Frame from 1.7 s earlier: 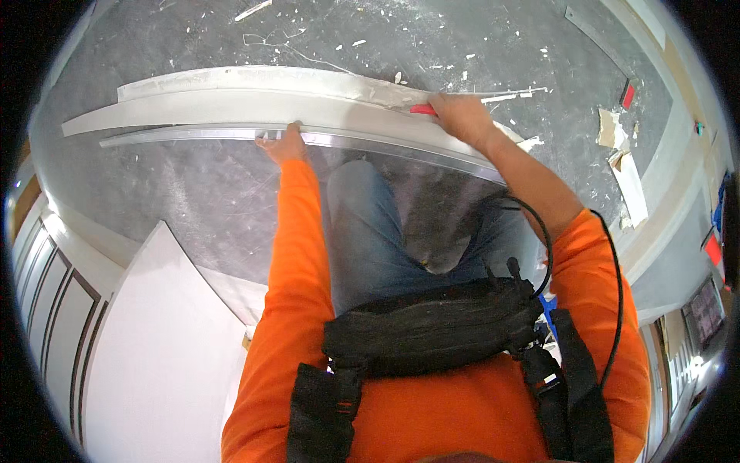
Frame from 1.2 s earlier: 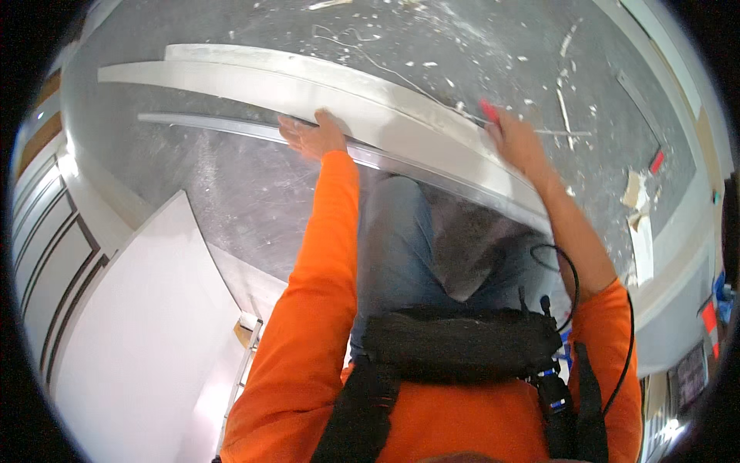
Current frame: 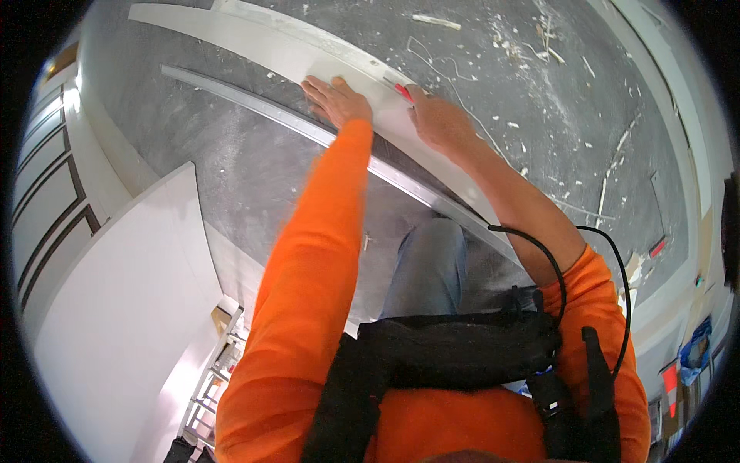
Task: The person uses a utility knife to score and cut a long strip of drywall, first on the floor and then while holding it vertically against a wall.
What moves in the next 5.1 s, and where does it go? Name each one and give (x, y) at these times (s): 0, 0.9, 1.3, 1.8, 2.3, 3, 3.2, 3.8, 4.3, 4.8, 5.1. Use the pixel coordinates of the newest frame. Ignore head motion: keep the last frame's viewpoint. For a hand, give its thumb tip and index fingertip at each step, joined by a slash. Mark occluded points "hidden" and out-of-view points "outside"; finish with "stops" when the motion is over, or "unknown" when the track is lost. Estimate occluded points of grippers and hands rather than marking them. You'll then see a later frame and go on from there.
red utility knife: (404, 93) (359, 71) (400, 95) (344, 62) (370, 77) (419, 113) (437, 120) (417, 108) (493, 155) (498, 163) (496, 157)
long white drywall strip: (382, 110) (366, 88) (393, 115) (397, 125) (402, 126) (402, 127) (406, 125) (398, 122) (409, 128) (405, 133) (411, 138)
left hand: (334, 81)/(305, 79) (344, 78)/(316, 78) (341, 80)/(314, 80) (349, 82)/(316, 79) (345, 80)/(316, 80) (339, 81)/(313, 81) (341, 81)/(315, 79) (340, 80)/(314, 78) (390, 88)/(390, 73) (400, 99)/(387, 89) (400, 103)/(393, 95)
right hand: (411, 113)/(414, 94) (371, 92)/(376, 73) (406, 110)/(406, 93) (348, 83)/(361, 70) (372, 87)/(378, 74) (426, 125)/(422, 108) (446, 139)/(442, 118) (427, 125)/(426, 110) (483, 171)/(496, 156) (489, 178)/(497, 173) (488, 175)/(493, 171)

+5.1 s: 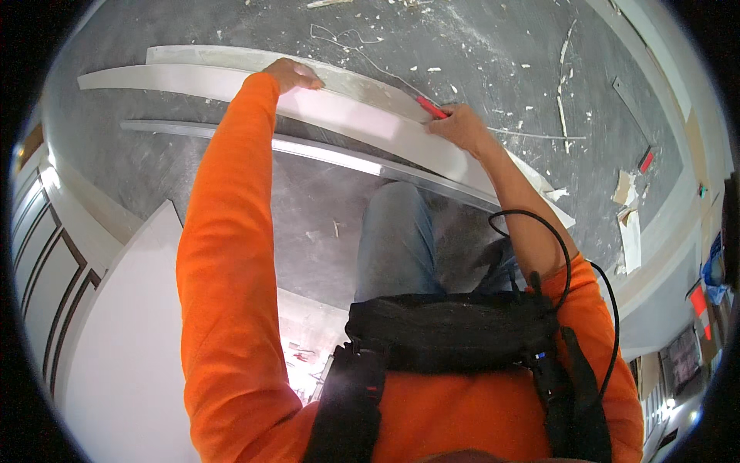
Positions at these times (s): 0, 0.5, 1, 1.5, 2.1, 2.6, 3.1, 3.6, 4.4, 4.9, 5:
red utility knife: (431, 108) (423, 110) (516, 118) (453, 123) (453, 125) (509, 137) (509, 130) (474, 168) (469, 124) (405, 126) (421, 135)
long white drywall strip: (345, 117) (353, 119) (397, 138) (405, 143) (409, 147) (413, 148) (413, 148) (418, 151) (407, 144) (376, 134) (372, 136)
left hand: (320, 88)/(314, 83) (317, 74)/(312, 71) (398, 106)/(392, 100) (409, 119)/(397, 118) (411, 110)/(397, 113) (404, 119)/(392, 116) (407, 116)/(395, 114) (399, 135)/(391, 116) (390, 134)/(386, 116) (368, 127)/(358, 108) (365, 127)/(356, 109)
right hand: (427, 127)/(434, 122) (425, 121)/(437, 120) (502, 121)/(507, 115) (452, 143)/(460, 142) (454, 140)/(461, 143) (502, 148)/(505, 142) (488, 139)/(492, 144) (482, 182)/(490, 181) (466, 140)/(476, 137) (420, 145)/(427, 138) (425, 144)/(431, 137)

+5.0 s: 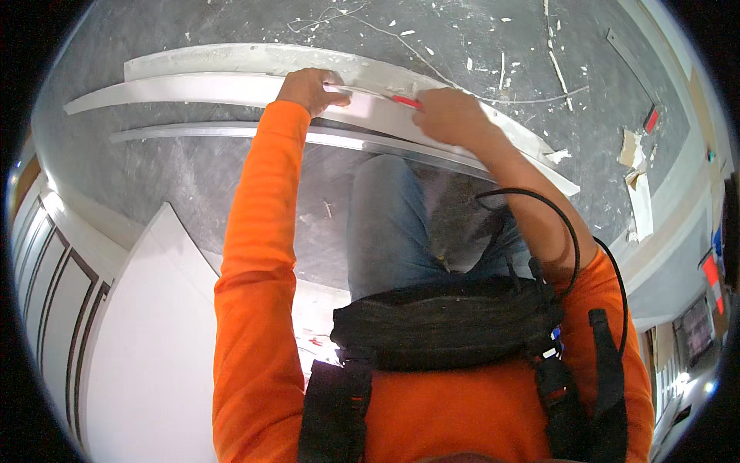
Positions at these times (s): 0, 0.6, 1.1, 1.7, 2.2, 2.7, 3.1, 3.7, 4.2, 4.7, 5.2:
red utility knife: (406, 102) (379, 64) (407, 75) (406, 128) (376, 123) (395, 77) (424, 72) (439, 101) (423, 105) (427, 112) (428, 113)
long white drywall strip: (356, 109) (356, 106) (354, 102) (352, 108) (349, 106) (352, 108) (348, 112) (290, 93) (275, 97) (288, 94) (298, 96)
left hand: (348, 100)/(338, 84) (349, 89)/(343, 65) (363, 101)/(351, 90) (327, 102)/(319, 87) (327, 102)/(318, 88) (328, 101)/(318, 88) (329, 104)/(321, 91) (267, 71)/(265, 73) (202, 56)/(196, 53) (262, 73)/(257, 73) (240, 74)/(240, 73)
right hand: (411, 111)/(418, 104) (373, 89)/(383, 89) (415, 77)/(425, 71) (405, 113)/(401, 127) (387, 108)/(383, 125) (392, 102)/(397, 101) (422, 91)/(439, 98) (424, 113)/(433, 102) (419, 117)/(433, 107) (423, 124)/(437, 114) (424, 123)/(439, 114)

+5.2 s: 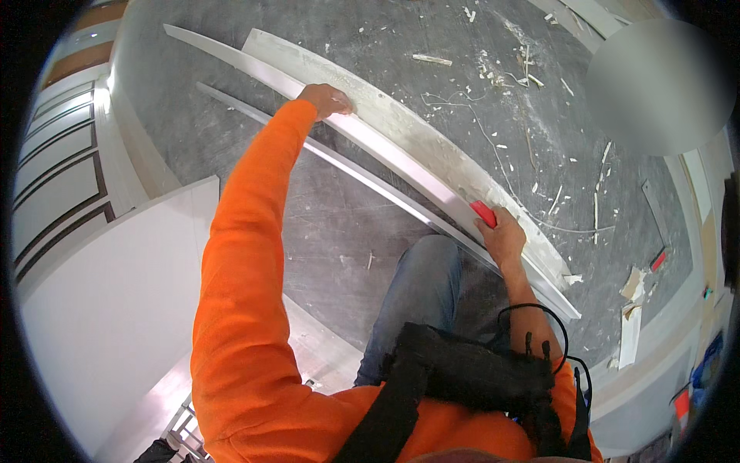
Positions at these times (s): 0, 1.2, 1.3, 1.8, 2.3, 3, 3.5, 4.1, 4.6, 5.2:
red utility knife: (483, 213) (548, 249) (593, 287) hidden (721, 165) hidden hidden hidden hidden hidden
long white drywall strip: (387, 154) (395, 118) (390, 98) outside hidden hidden hidden hidden hidden hidden
left hand: (345, 108)/(344, 107) (353, 96)/(356, 78) (349, 81)/(349, 59) outside unknown
right hand: (477, 220)/(491, 217) (551, 257)/(558, 247) (593, 293)/(602, 286) unknown

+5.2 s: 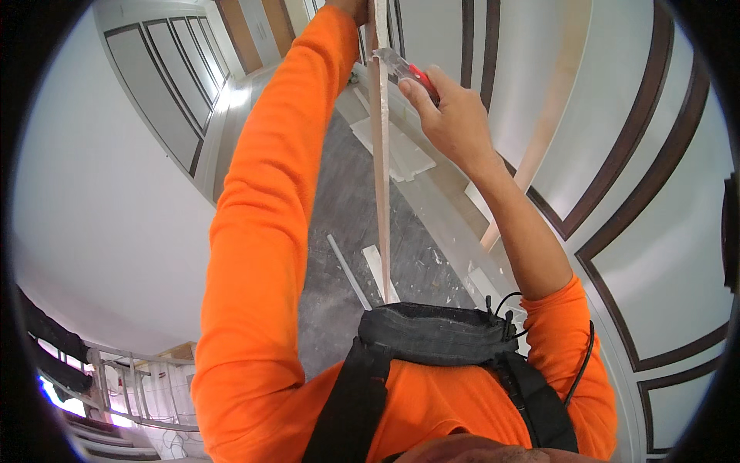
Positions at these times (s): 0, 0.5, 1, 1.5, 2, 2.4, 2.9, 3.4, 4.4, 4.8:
red utility knife: (416, 75) (397, 135) (396, 119) (391, 128) (399, 91) (399, 82) (397, 59) (398, 69) outside outside
long white drywall strip: (379, 64) (370, 78) (367, 80) (362, 74) (364, 78) (368, 80) (389, 36) (393, 19) (387, 33) (381, 34)
right hand: (404, 85)/(423, 93) (393, 135)/(409, 132) (388, 124)/(408, 121) (387, 136)/(406, 133) (381, 106)/(389, 104) (377, 98)/(396, 93) (392, 69)/(414, 72) (398, 67)/(422, 77) outside outside/(443, 1)

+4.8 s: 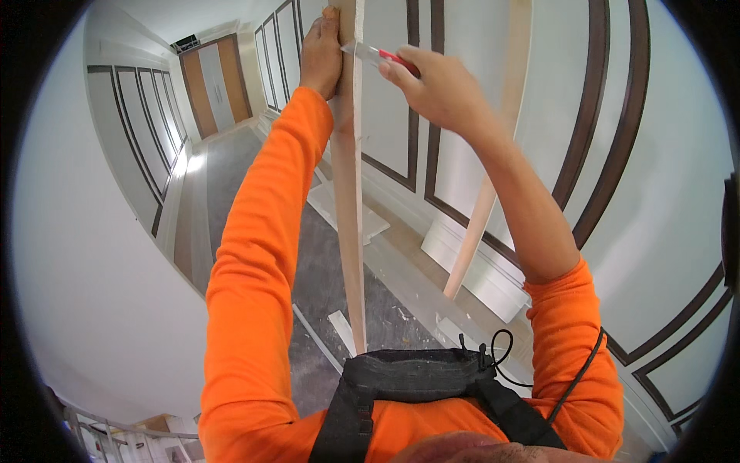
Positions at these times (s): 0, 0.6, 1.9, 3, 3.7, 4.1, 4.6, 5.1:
red utility knife: (390, 58) (392, 81) (370, 73) (404, 83) (400, 96) (396, 135) (378, 92) (393, 119)
long white drywall strip: (347, 104) (348, 113) (362, 125) (357, 127) (356, 130) (353, 131) (369, 140) (363, 142)
left hand: (327, 10)/(342, 17) (329, 5)/(338, 11) (353, 1)/(370, 15) (357, 27)/(359, 30) (357, 25)/(367, 31) (356, 26)/(367, 34) (377, 25)/(383, 35) (376, 38)/(353, 35)
right hand: (390, 65)/(405, 73) (391, 93)/(407, 103) (373, 91)/(379, 80) (397, 94)/(406, 106) (392, 104)/(404, 115) (390, 141)/(406, 141) (377, 107)/(396, 106) (383, 135)/(397, 129)

